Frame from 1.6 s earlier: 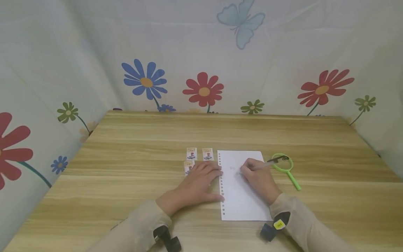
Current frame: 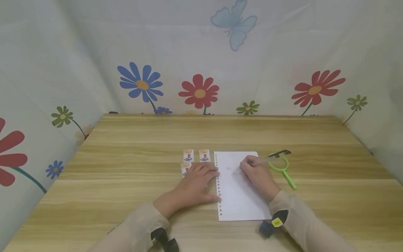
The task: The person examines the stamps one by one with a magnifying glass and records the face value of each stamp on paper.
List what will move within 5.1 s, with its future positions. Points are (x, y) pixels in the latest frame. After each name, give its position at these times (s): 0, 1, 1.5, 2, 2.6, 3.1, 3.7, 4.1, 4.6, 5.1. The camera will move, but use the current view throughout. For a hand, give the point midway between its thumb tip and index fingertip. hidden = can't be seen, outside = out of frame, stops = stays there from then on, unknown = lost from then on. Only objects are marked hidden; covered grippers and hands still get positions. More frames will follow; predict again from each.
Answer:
clear and black pen: (264, 160) (262, 162) (271, 160) (273, 161) (259, 171) (257, 170) (270, 166) (280, 172) (275, 185) (274, 189)
right hand: (237, 166) (237, 169) (239, 162) (244, 158) (255, 158) (260, 155) (269, 146) (267, 150) (262, 162) (260, 167)

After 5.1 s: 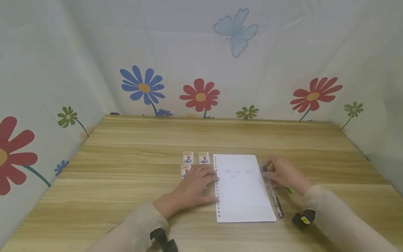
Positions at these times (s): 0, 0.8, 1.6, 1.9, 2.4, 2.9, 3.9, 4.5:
green magnifying glass: (289, 189) (289, 189) (289, 189) (286, 177) (282, 176) (270, 164) (222, 150) (210, 160)
left hand: (215, 187) (212, 178) (201, 158) (200, 156) (200, 159) (200, 159) (200, 158) (197, 158)
right hand: (259, 170) (266, 167) (278, 183) (278, 183) (279, 183) (273, 166) (230, 158) (221, 164)

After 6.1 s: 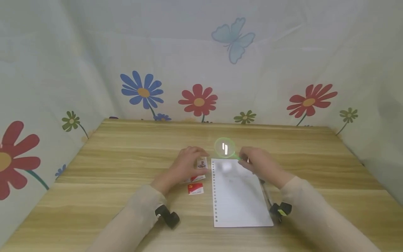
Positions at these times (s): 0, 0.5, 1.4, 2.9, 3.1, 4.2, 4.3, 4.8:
clear and black pen: (269, 198) (269, 198) (269, 198) (269, 198) (269, 198) (272, 180) (271, 176) (263, 168)
green magnifying glass: (233, 153) (249, 155) (272, 168) (277, 174) stops
left hand: (206, 163) (215, 172) (215, 189) unknown
right hand: (235, 161) (251, 163) (272, 180) (259, 180) (256, 182) (260, 167) stops

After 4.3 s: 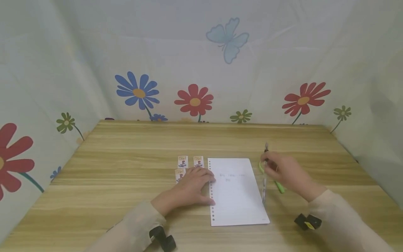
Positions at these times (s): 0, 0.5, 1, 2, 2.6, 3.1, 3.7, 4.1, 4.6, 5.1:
clear and black pen: (265, 175) (258, 169) (258, 158) (264, 158) (259, 166) (260, 170) stops
right hand: (257, 164) (255, 164) (252, 160) (235, 165) (228, 171) (229, 174) (232, 175) stops

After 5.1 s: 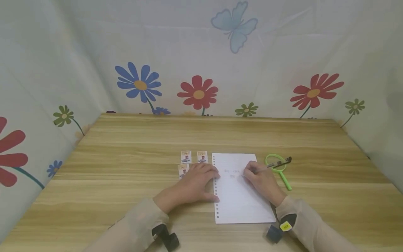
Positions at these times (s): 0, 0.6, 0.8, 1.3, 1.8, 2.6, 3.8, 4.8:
clear and black pen: (268, 167) (269, 167) (269, 166) (271, 167) (270, 166) (271, 165) (273, 165) (276, 169)
right hand: (240, 173) (242, 171) (242, 172) (243, 171) (244, 172) (245, 172) (245, 169) (251, 162)

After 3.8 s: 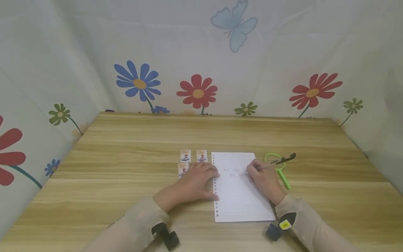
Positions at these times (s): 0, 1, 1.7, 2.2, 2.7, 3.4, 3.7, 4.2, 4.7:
clear and black pen: (271, 165) (274, 168) (262, 176) (261, 176) (271, 176) (271, 185) (269, 187) (268, 190) (270, 191)
right hand: (243, 168) (250, 161) (260, 159) (264, 156) (266, 154) (260, 159) (256, 163) (254, 167) (255, 167)

